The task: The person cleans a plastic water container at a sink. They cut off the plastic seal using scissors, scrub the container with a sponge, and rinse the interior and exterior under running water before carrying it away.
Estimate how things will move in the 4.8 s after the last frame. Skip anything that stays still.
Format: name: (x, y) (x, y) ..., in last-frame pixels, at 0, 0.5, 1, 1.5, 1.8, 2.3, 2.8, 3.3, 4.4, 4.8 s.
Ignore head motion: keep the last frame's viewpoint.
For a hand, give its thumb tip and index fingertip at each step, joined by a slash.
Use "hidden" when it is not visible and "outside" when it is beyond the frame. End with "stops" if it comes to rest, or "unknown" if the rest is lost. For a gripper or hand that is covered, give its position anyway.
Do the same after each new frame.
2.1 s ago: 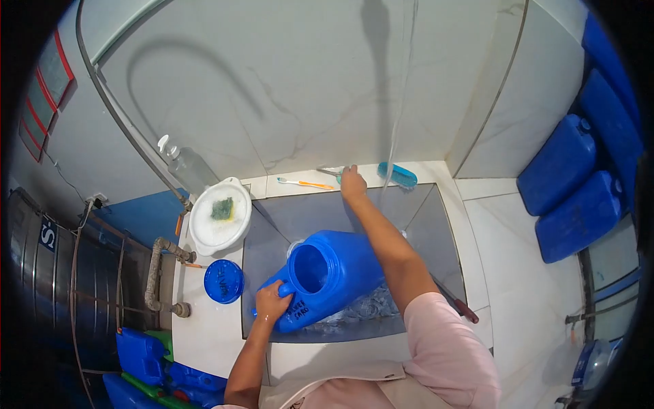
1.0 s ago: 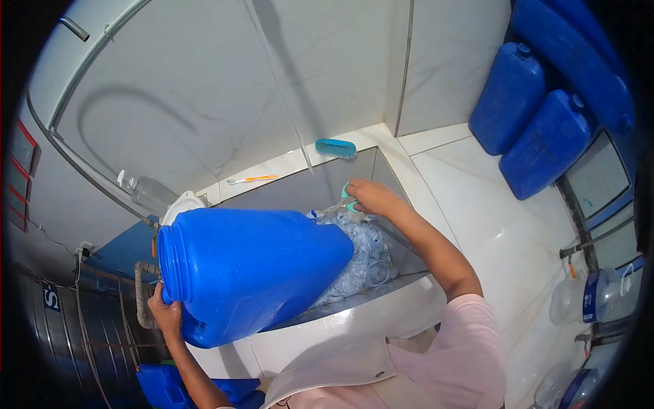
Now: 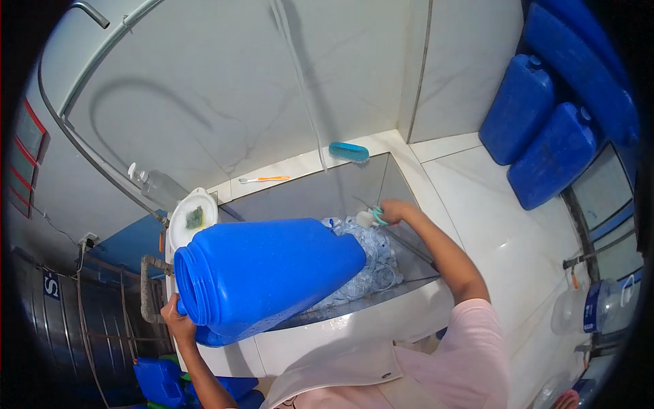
blue plastic water container: (269, 276) (267, 275) (278, 272) (296, 259) (307, 250) (325, 232) (329, 227) (328, 228) (321, 234) (318, 242)
green-handled scissors: (373, 212) (346, 217) (350, 191) (300, 160) stops
left hand: (195, 298)/(185, 303) (194, 303)/(184, 307) (218, 290)/(214, 292) (259, 272)/(250, 268) (294, 244)/(282, 241) (324, 200)/(316, 188) (354, 199)/(352, 186) (355, 198)/(354, 184) (317, 197)/(311, 194) (307, 221)/(304, 224)
right hand: (377, 226)/(386, 223) (340, 222)/(342, 219) (351, 196)/(363, 197) (328, 186)/(324, 190) (316, 163)/(314, 171) (310, 164)/(303, 170) (307, 162)/(299, 167) (308, 164)/(301, 168) (308, 154)/(303, 161) (319, 218)/(316, 188)

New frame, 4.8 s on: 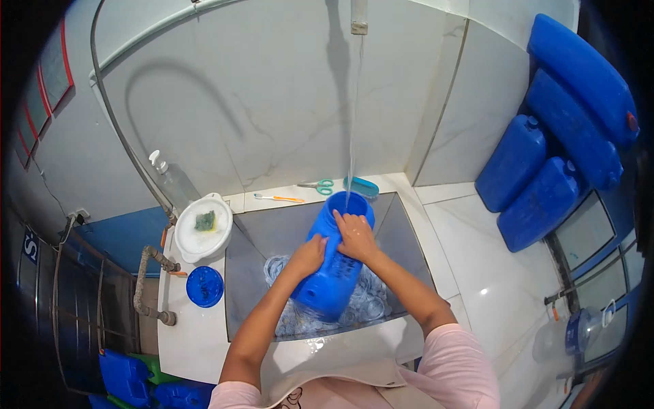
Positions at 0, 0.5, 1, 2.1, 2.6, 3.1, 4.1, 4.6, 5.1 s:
blue plastic water container: (332, 261) (296, 234) (256, 224) (277, 244) (331, 236) (339, 233) (333, 262) (333, 263) (345, 255)
left hand: (326, 240)/(320, 243) (246, 278)/(256, 284) (168, 292)/(188, 284) (186, 302)/(201, 296) (288, 228)/(267, 171) (257, 209)/(255, 181) (323, 255)/(311, 243) (325, 244)/(313, 239) (352, 222)/(342, 213)
right hand: (335, 239)/(338, 211) (311, 185)/(322, 154) (322, 149)/(338, 145) (324, 176)/(337, 173) (346, 246)/(338, 241) (379, 234)/(371, 228) (343, 188)/(338, 193) (342, 187)/(339, 193) (341, 182)/(337, 188)

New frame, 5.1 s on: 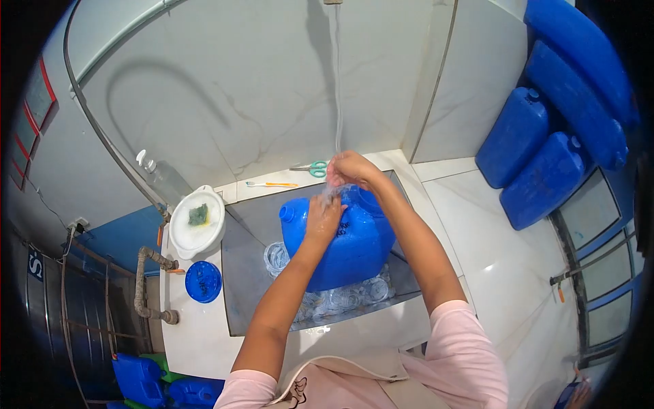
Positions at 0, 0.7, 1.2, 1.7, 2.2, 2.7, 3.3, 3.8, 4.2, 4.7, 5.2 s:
blue plastic water container: (341, 240) (323, 252) (336, 239) (316, 257) (285, 222) (235, 225) (251, 234) (256, 235) (301, 206) (342, 196) (341, 199)
orange valve lever: (177, 271) (177, 271) (177, 271) (177, 271) (177, 271) (177, 271) (177, 271) (177, 271) (177, 271) (167, 266) (157, 261)
left hand: (346, 205)/(335, 196) (317, 247)/(299, 240) (345, 211)/(333, 194) (301, 250)/(296, 237) (236, 269)/(248, 267) (167, 301)/(184, 288) (194, 308)/(207, 298) (173, 294)/(183, 283) (146, 232)/(152, 213) (151, 260)/(153, 260) (153, 257)/(147, 255)
right hand: (331, 164)/(327, 171) (330, 172)/(326, 178) (329, 168)/(325, 173) (321, 225)/(318, 198) (290, 145)/(309, 107) (313, 114)/(314, 101) (309, 121)/(326, 116) (334, 148)/(342, 145) (361, 230)/(348, 224) (352, 241)/(337, 235) (356, 241)/(340, 235)

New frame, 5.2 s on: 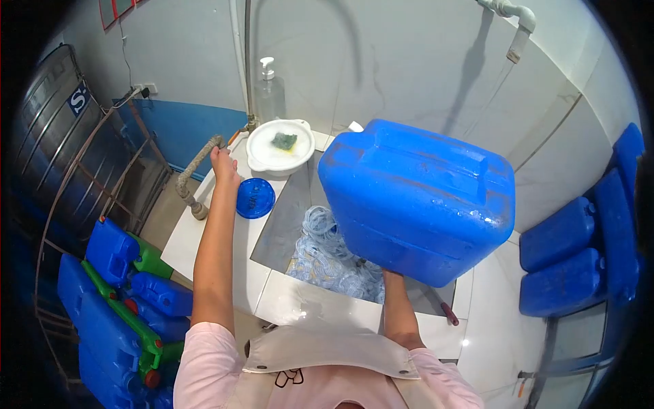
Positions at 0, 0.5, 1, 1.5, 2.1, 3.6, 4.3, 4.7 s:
blue plastic water container: (417, 199) (420, 202) (422, 203) (417, 201) (424, 182) (404, 269) stops
large round blue lid: (254, 197) (254, 197) (254, 197) (254, 197) (254, 197) (315, 184) (409, 208) (406, 212)
orange valve lever: (224, 154) (228, 152) (226, 151) (234, 173) stops
left hand: (226, 148)/(217, 145) (238, 147)/(222, 143) (236, 151)/(221, 144) (255, 184)/(241, 166) (284, 163)/(296, 153) (326, 181)/(304, 154) (397, 190)/(400, 197) (411, 193)/(410, 198)
right hand: (409, 240)/(399, 228) (411, 241)/(401, 229) (406, 240)/(397, 230) (405, 239)/(398, 229) (425, 231)/(415, 221) (435, 241)/(434, 233) (430, 171)/(423, 175) (428, 175)/(421, 179)

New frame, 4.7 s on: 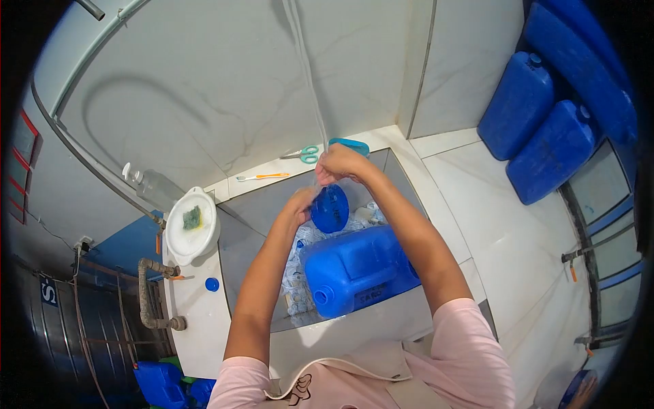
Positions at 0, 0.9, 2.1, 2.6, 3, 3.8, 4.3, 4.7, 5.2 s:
large round blue lid: (329, 209) (320, 196) (310, 188) (324, 183) (321, 176) (316, 205) (357, 197) (345, 202) (332, 206)
small blue screw cap: (212, 284) (212, 284) (212, 284) (212, 284) (212, 284) (287, 223) (341, 180) (336, 171) (324, 165)
left hand: (323, 186)/(326, 190) (322, 191)/(323, 192) (268, 227)/(270, 223) (306, 182)/(305, 165) (298, 189)/(300, 186) (229, 256)/(228, 256) (338, 172)/(341, 170) (333, 168)/(337, 166) (328, 168)/(330, 161)
right hand: (322, 160)/(318, 170) (322, 157)/(320, 164) (315, 210)/(315, 204) (344, 203)/(347, 191) (334, 203)/(329, 201) (316, 181)/(311, 179) (354, 178)/(353, 178) (342, 194)/(339, 193) (331, 180)/(326, 176)

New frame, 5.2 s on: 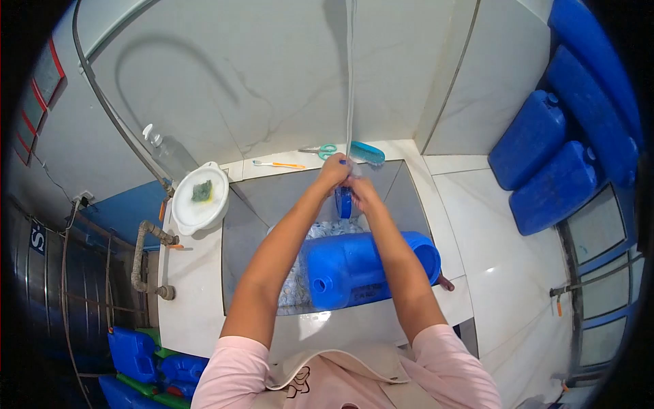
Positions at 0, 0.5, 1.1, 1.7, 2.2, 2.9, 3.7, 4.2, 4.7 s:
blue plastic water container: (368, 269) (368, 269) (368, 269) (368, 269) (368, 269) (368, 269) (323, 250) (327, 257) (315, 255)
large round blue lid: (344, 201) (346, 185) (343, 180) (350, 175) (346, 175) (338, 174) (353, 235) (358, 243) (350, 241)
small blue screw cap: (343, 163) (301, 270) hidden hidden hidden hidden (236, 266) stops
left hand: (346, 166)/(349, 161) (311, 275)/(308, 263) (326, 288)/(310, 284) (327, 288)/(321, 279) (327, 296)/(312, 287) (361, 287)/(359, 276) (306, 251)/(301, 240) (313, 260)/(307, 250) (292, 258)/(290, 247)
right hand: (346, 178)/(342, 174) (349, 204)/(343, 198) (349, 202)/(343, 196) (353, 200)/(348, 195) (351, 199)/(346, 195) (343, 186)/(339, 173) (340, 233)/(330, 212) (330, 241)/(338, 206) (347, 279)/(306, 254)

